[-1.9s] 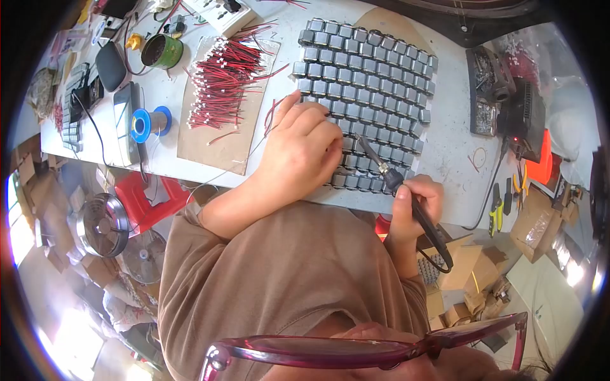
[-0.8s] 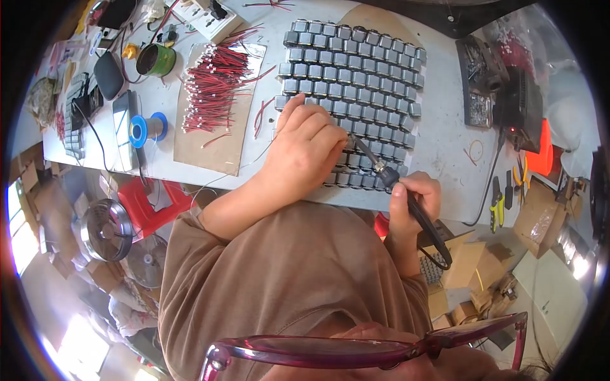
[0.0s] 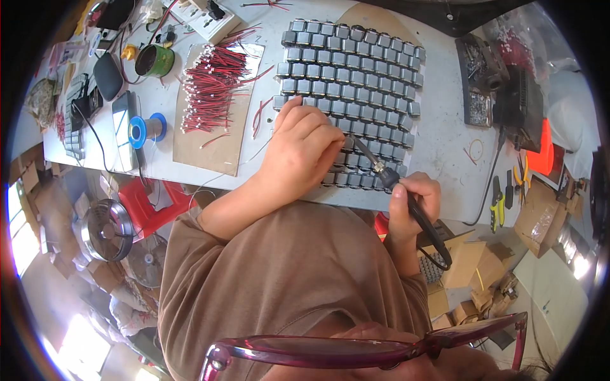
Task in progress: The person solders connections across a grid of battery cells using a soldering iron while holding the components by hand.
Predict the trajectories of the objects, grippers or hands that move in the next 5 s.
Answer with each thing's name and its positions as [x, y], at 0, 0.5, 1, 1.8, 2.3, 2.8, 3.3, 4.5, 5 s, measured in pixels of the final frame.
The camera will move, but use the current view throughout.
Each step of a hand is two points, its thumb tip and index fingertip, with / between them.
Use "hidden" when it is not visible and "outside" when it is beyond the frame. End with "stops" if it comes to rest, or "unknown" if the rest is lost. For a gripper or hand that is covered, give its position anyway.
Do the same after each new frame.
black soldering iron: [390, 177] [387, 175] [415, 156] [420, 162] [396, 181] [389, 175] [403, 181] [402, 179] [413, 183]
thin silver solder wire: [253, 159] [253, 160] [240, 185] [220, 167] [229, 156] [232, 152] [244, 148] [250, 146] [261, 144]
left hand: [336, 143]/[340, 138] [335, 142]/[340, 135] [344, 185]/[363, 173] [319, 177]/[323, 170] [324, 158]/[324, 160] [323, 155]/[324, 154] [336, 155]/[337, 154] [341, 153]/[345, 150] [353, 153]/[359, 150]
right hand: [397, 187]/[409, 182] [394, 185]/[406, 181] [402, 186]/[408, 164] [410, 192]/[425, 168] [401, 194]/[415, 189] [395, 189]/[409, 183] [407, 192]/[422, 188] [410, 191]/[422, 187] [420, 193]/[432, 190]

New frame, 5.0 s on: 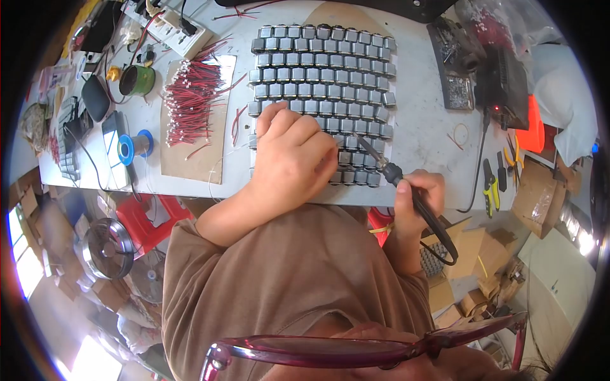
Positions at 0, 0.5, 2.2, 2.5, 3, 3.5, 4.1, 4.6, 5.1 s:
black soldering iron: [393, 173] [396, 174] [403, 175] [410, 178] [406, 176] [415, 179] [417, 180] [404, 175] [419, 178]
thin silver solder wire: [235, 150] hidden hidden [252, 147] stops
right hand: [400, 183]/[413, 179] [401, 182]/[415, 178] [410, 185]/[423, 181] [417, 187]/[429, 184] [413, 187]/[425, 183] [422, 188]/[434, 185] [422, 189]/[435, 186] [412, 184]/[424, 180] [424, 187]/[436, 185]

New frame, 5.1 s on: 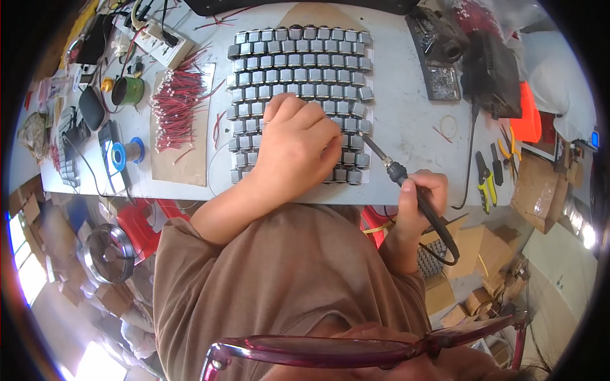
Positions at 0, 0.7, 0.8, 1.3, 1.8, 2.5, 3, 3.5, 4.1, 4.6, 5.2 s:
black soldering iron: [397, 172] [400, 174] [398, 175] [397, 174] [406, 176] [411, 167] [405, 175] [408, 167] [399, 155] [394, 152] [389, 153]
thin silver solder wire: [223, 147] [228, 145] [228, 148] [230, 152] [232, 156] [228, 141] [230, 149] [229, 141] [229, 142] [224, 140] [220, 141]
left hand: [332, 135]/[332, 135] [341, 134]/[344, 134] [345, 135]/[347, 134] [348, 137]/[352, 136] [359, 139]/[362, 138] [346, 120]/[351, 116] [352, 133]/[356, 130] [348, 121]/[351, 119] [348, 119]/[352, 117] [340, 117]/[345, 113] [336, 117]/[340, 113]
right hand: [404, 182]/[417, 179] [407, 183]/[419, 179] [406, 185]/[419, 181] [404, 184]/[417, 181] [413, 186]/[425, 182] [420, 178]/[432, 175] [412, 184]/[423, 180] [416, 177]/[427, 174] [407, 165]/[420, 162] [403, 160]/[416, 158] [398, 161]/[411, 158]

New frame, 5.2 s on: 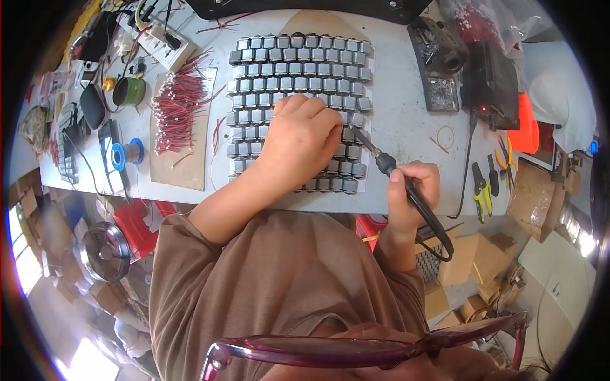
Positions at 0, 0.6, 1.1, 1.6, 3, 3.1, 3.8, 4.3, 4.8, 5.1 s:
black soldering iron: [386, 164] [384, 163] [378, 163] [380, 162] [359, 158] [359, 158] [354, 158] [347, 158] [347, 156] [339, 156]
thin silver solder wire: [220, 148] [221, 148] [217, 147] [216, 143] [214, 140] [213, 140] [214, 140] [205, 143] stops
left hand: [335, 128]/[339, 124] [336, 128]/[340, 124] [322, 129]/[327, 123] [316, 127]/[322, 121] [306, 128]/[310, 123] [304, 127]/[308, 121] [300, 128]/[304, 122] [290, 128]/[291, 121] [280, 126]/[282, 118] [284, 128]/[285, 121]
right hand: [394, 173]/[407, 169] [392, 171]/[404, 169] [387, 171]/[400, 167] [388, 170]/[402, 167] [370, 166]/[382, 162] [369, 167]/[381, 162] [364, 166]/[377, 162] [356, 166]/[369, 160] [357, 164]/[371, 159] [348, 164]/[362, 158]

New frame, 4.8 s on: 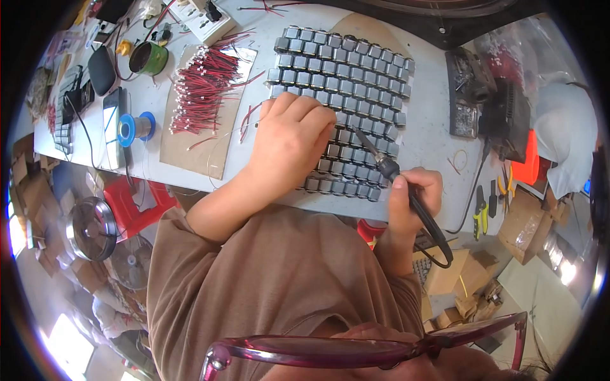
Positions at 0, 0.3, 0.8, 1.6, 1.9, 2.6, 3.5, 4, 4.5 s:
black soldering iron: [389, 169] [382, 167] [384, 168] [383, 170] [372, 165] [368, 164] [364, 162] [355, 160] [351, 160]
thin silver solder wire: [237, 130] [239, 130] [232, 130] [226, 131] [231, 131] [231, 131] [200, 134] [218, 129] [213, 130]
left hand: [327, 127]/[334, 121] [330, 129]/[335, 123] [320, 128]/[326, 121] [312, 127]/[317, 121] [314, 130]/[319, 123] [310, 129]/[316, 123] [282, 124]/[290, 119] [299, 128]/[303, 123] [293, 127]/[296, 122]
right hand: [398, 177]/[410, 175] [390, 176]/[402, 172] [392, 177]/[405, 173] [388, 180]/[403, 177] [380, 176]/[395, 172] [378, 175]/[393, 170] [371, 174]/[388, 169] [364, 170]/[378, 165] [359, 172]/[375, 165]

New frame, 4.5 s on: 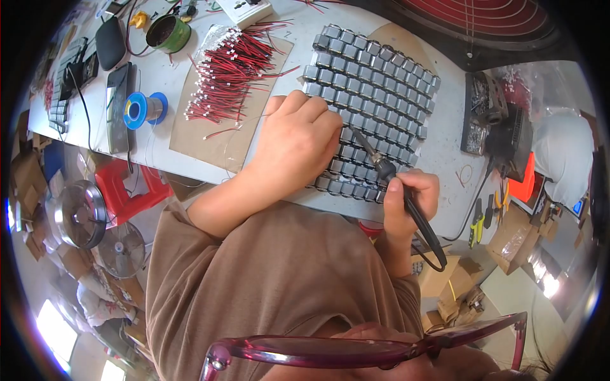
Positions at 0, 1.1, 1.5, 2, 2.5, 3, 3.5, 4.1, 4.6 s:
black soldering iron: [386, 170] [374, 163] [372, 163] [370, 162] [372, 162] [372, 164] [361, 160] [363, 160] [353, 158]
thin silver solder wire: [245, 121] hidden hidden [235, 121] [221, 130] stops
right hand: [393, 181]/[407, 177] [382, 174]/[395, 170] [380, 174]/[397, 170] [377, 174]/[392, 168] [379, 174]/[394, 170] [378, 175]/[395, 171] [369, 174]/[386, 167] [369, 172]/[386, 166] [360, 170]/[376, 164]

